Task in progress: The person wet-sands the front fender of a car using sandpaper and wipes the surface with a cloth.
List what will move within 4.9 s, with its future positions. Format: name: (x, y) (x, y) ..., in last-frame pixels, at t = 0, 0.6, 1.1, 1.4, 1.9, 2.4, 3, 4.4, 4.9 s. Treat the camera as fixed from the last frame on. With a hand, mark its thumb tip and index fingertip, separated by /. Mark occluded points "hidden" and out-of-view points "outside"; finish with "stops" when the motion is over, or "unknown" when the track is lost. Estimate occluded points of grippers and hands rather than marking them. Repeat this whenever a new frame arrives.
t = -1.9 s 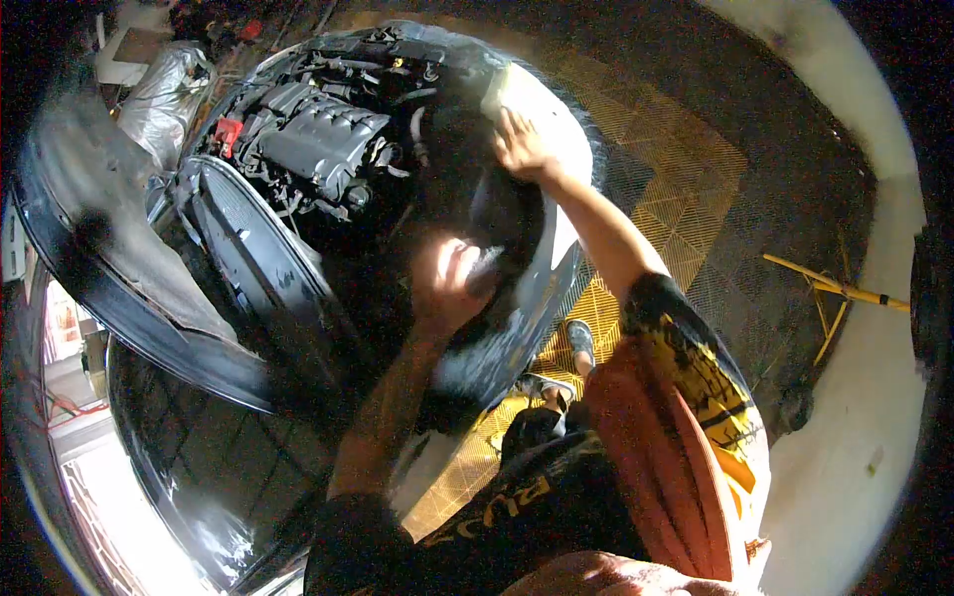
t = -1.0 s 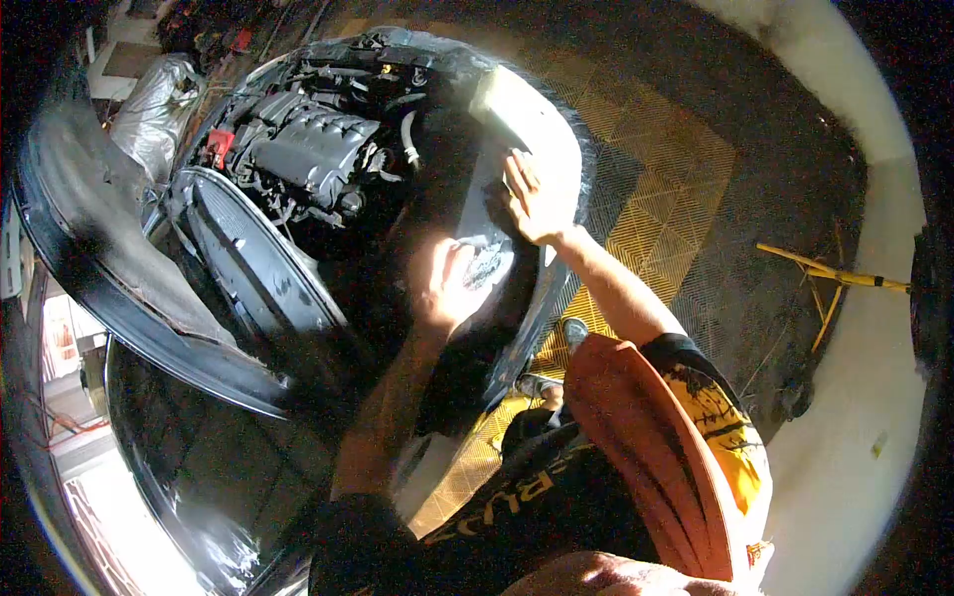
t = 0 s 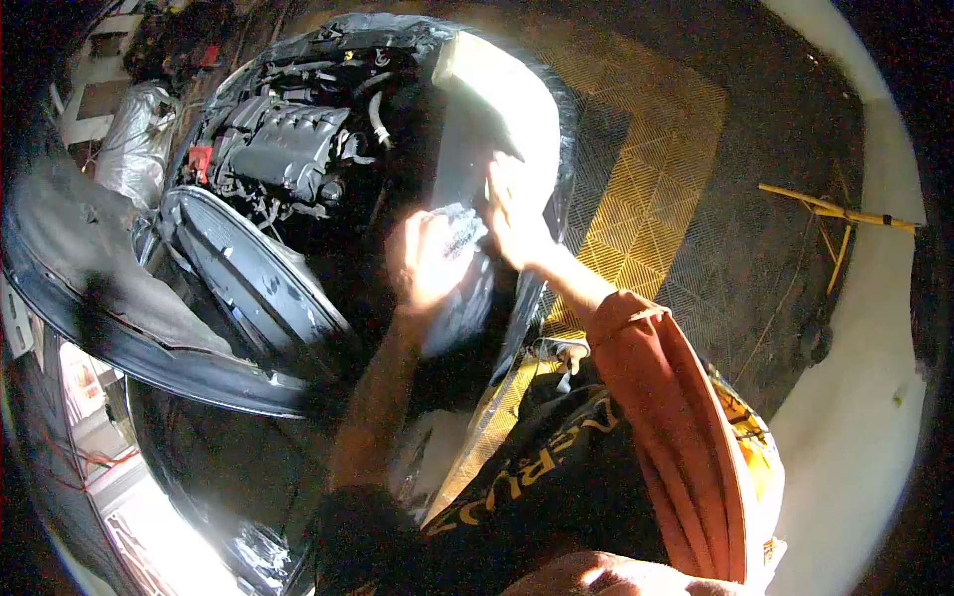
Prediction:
dark gray cloth: (461, 228) (459, 232) (462, 236) (476, 209) (445, 179) (445, 254) (452, 258) (444, 250) (455, 264)
pale green sandpaper block: hidden hidden hidden hidden (488, 212) hidden hidden (486, 293) (488, 280)
left hand: (464, 242)/(446, 218) (463, 245)/(445, 220) (465, 247)/(452, 217) (483, 214)/(470, 194) (461, 191)/(433, 168) (455, 263)/(425, 236) (450, 268)/(428, 236) (450, 260)/(429, 233) (466, 272)/(463, 250)
right hand: (493, 206)/(493, 165) (454, 167)/(450, 134) (480, 188)/(479, 145) (505, 278)/(500, 236) (486, 250)/(490, 202) (457, 151)/(458, 117) (482, 204)/(479, 164) (486, 308)/(499, 267) (476, 309)/(495, 271)

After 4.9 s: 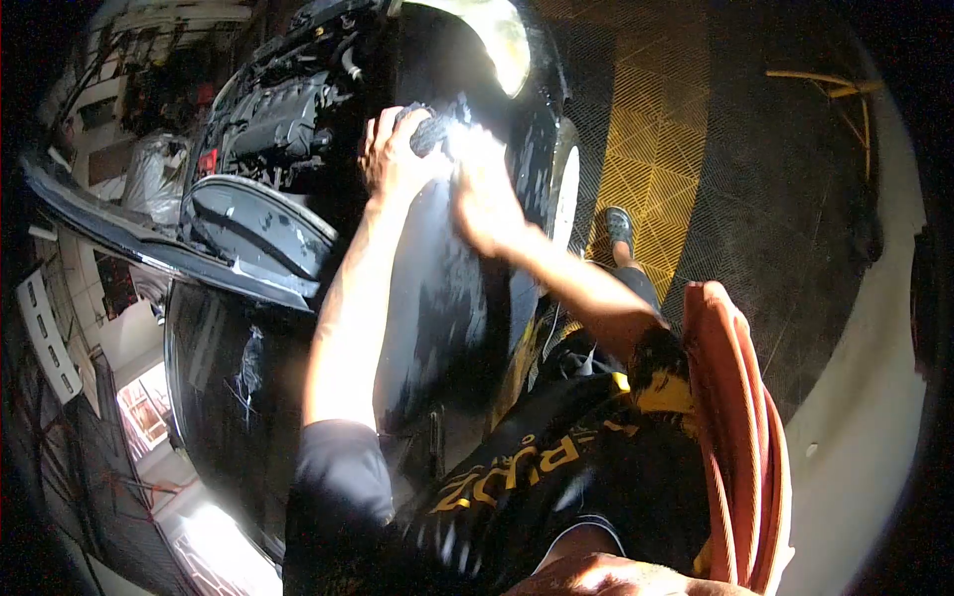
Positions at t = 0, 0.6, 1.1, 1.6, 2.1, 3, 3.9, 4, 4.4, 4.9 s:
dark gray cloth: (425, 134) (428, 132) (428, 128) (425, 124) (427, 123) (424, 125) (400, 100) (391, 102) (393, 73) (397, 80)
pale green sandpaper block: (468, 146) (474, 143) (472, 152) (493, 101) (452, 233) (512, 122) (520, 133) (520, 166) (526, 177) (538, 138)
left hand: (441, 142)/(429, 116) (438, 131)/(423, 122) (439, 123)/(419, 116) (439, 121)/(417, 113) (440, 121)/(418, 112) (439, 121)/(418, 111) (422, 91)/(397, 90) (418, 89)/(393, 89) (422, 67)/(391, 66) (424, 67)/(417, 61)
right hand: (463, 182)/(472, 135) (462, 174)/(471, 123) (464, 181)/(476, 131) (476, 130)/(485, 94) (443, 255)/(445, 205) (497, 133)/(517, 108) (509, 149)/(525, 113) (507, 176)/(525, 133) (514, 200)/(529, 158) (530, 163)/(541, 128)

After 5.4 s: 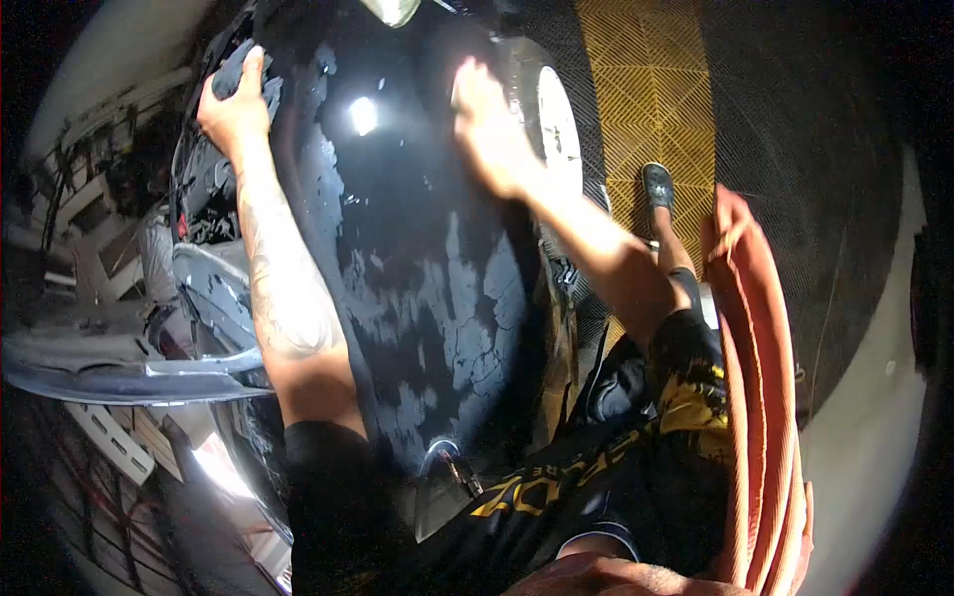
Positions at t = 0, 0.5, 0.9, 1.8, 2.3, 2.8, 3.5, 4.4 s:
dark gray cloth: (236, 74) (234, 75) (235, 75) (320, 169) (318, 162) (317, 163) (313, 165) (375, 379)
pale green sandpaper block: (467, 89) (504, 156) (514, 174) (489, 152) (490, 91) (495, 177) (477, 108) (490, 284)
left hand: (262, 49)/(236, 67) (260, 51)/(238, 69) (264, 48)/(239, 67) (332, 151)/(310, 158) (334, 139)/(312, 149) (336, 144)/(309, 150) (337, 142)/(313, 151) (401, 399)/(402, 390)
right hand: (460, 144)/(462, 83) (494, 164)/(493, 112) (493, 191)/(508, 136) (472, 189)/(478, 128) (475, 132)/(485, 78) (474, 227)/(483, 163) (452, 163)/(467, 105) (478, 292)/(473, 238)

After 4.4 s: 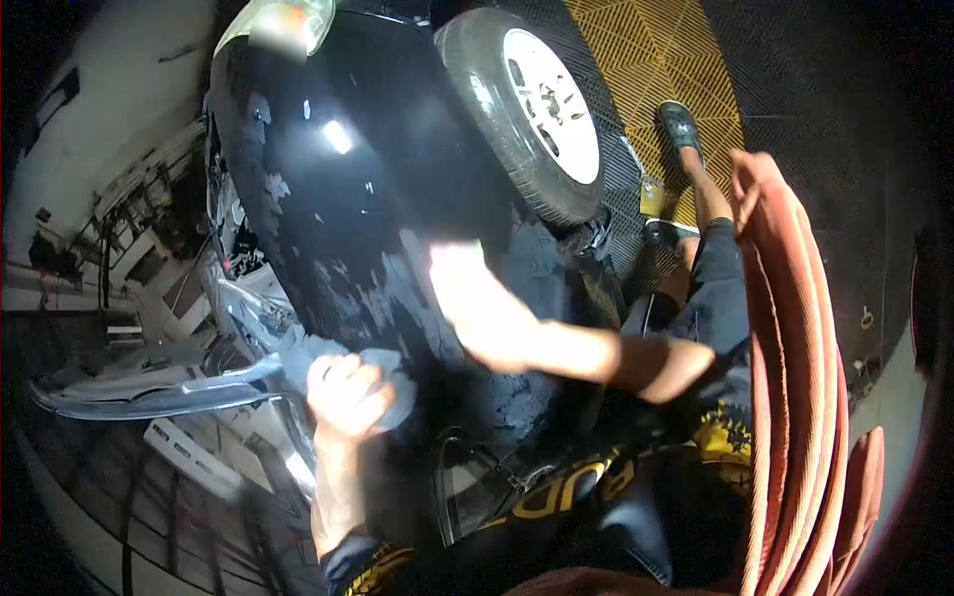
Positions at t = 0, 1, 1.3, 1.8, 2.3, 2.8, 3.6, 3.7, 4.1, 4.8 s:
dark gray cloth: (358, 375) (352, 410) (349, 411) (364, 391) (380, 430) (345, 456) (346, 462) (345, 463) (347, 458) (338, 449)
pale green sandpaper block: (458, 268) (391, 240) (395, 262) (427, 347) (456, 404) (402, 346) (350, 274) (398, 369) (384, 338) (426, 363)
left hand: (390, 392)/(379, 383) (390, 415)/(360, 415) (385, 419)/(357, 410) (375, 384)/(345, 367) (403, 439)/(396, 438) (356, 442)/(342, 452) (362, 448)/(340, 456) (362, 451)/(339, 458) (364, 460)/(336, 451) (356, 449)/(333, 449)
right hand: (447, 278)/(430, 225) (411, 293)/(377, 245) (419, 303)/(378, 264) (441, 377)/(407, 346) (458, 425)/(432, 396) (420, 385)/(388, 351) (368, 317)/(339, 271) (413, 393)/(371, 361) (399, 358)/(361, 319) (443, 372)/(400, 351)

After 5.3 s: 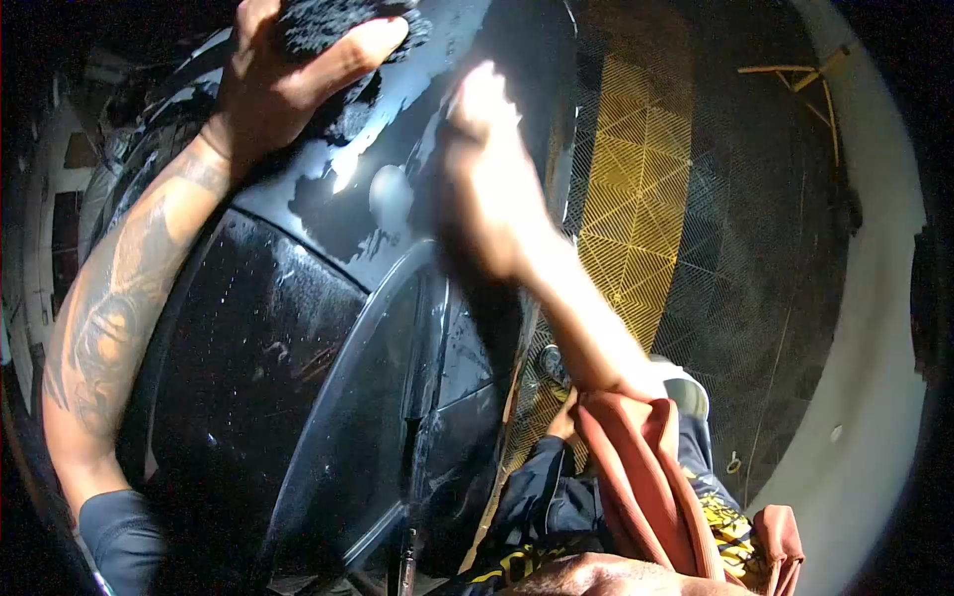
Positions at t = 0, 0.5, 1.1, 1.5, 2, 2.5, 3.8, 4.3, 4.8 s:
dark gray cloth: (343, 27) (332, 27) (334, 16) (341, 22) (322, 36) (356, 94) (362, 103) stops
pale green sandpaper block: (480, 119) (450, 163) (389, 197) (439, 165) (426, 208) (416, 277) (400, 260) stops
left hand: (380, 31)/(369, 13) (387, 32)/(380, 16) (380, 31)/outside (396, 18)/(384, 1) (401, 9)/outside (395, 16)/outside (399, 16)/(391, 6) (407, 17)/(399, 5) (410, 19)/(402, 6)
right hand: (448, 188)/(462, 99) (430, 206)/(448, 103) (396, 212)/(386, 118) (429, 245)/(403, 130) (421, 325)/(374, 200) (445, 346)/(385, 233) (431, 359)/(360, 260) (488, 383)/(363, 272) (500, 371)/(370, 285)

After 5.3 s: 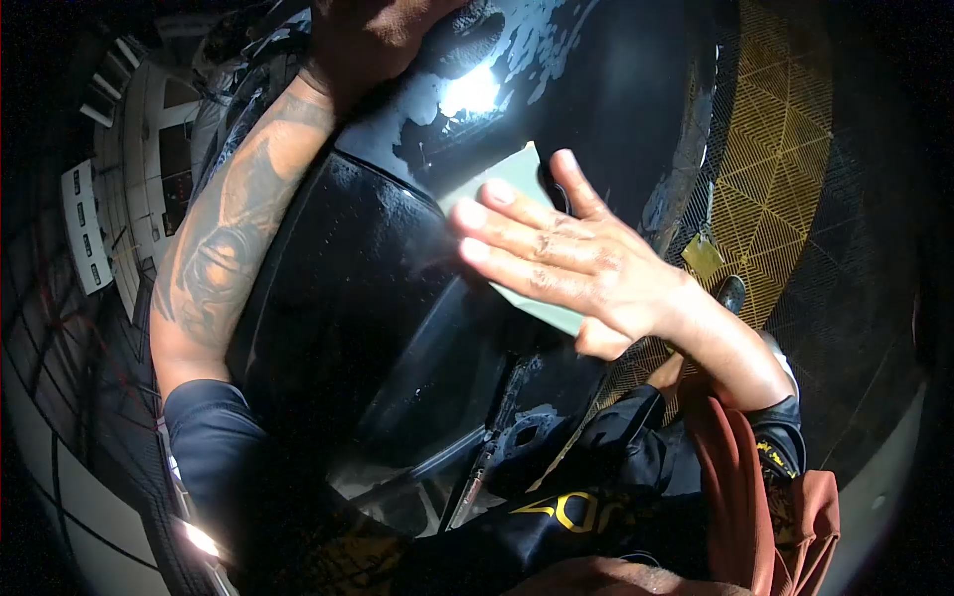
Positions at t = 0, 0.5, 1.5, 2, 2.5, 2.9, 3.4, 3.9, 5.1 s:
dark gray cloth: (465, 39) (468, 25) (345, 47) (364, 19) outside outside stops
pale green sandpaper block: (516, 232) (533, 195) (472, 187) (441, 188) (366, 132) (460, 96) (392, 76) (404, 150) (489, 49)
left hand: outside outside (371, 53)/(349, 19) (382, 19)/outside outside outside stops
right hand: (590, 339)/(485, 223) (568, 266)/(508, 146) (497, 283)/(409, 156) (479, 282)/(377, 153) (431, 245)/(335, 137) (489, 195)/(403, 77) (436, 195)/(341, 103) (471, 202)/(363, 107) (486, 149)/(466, 23)

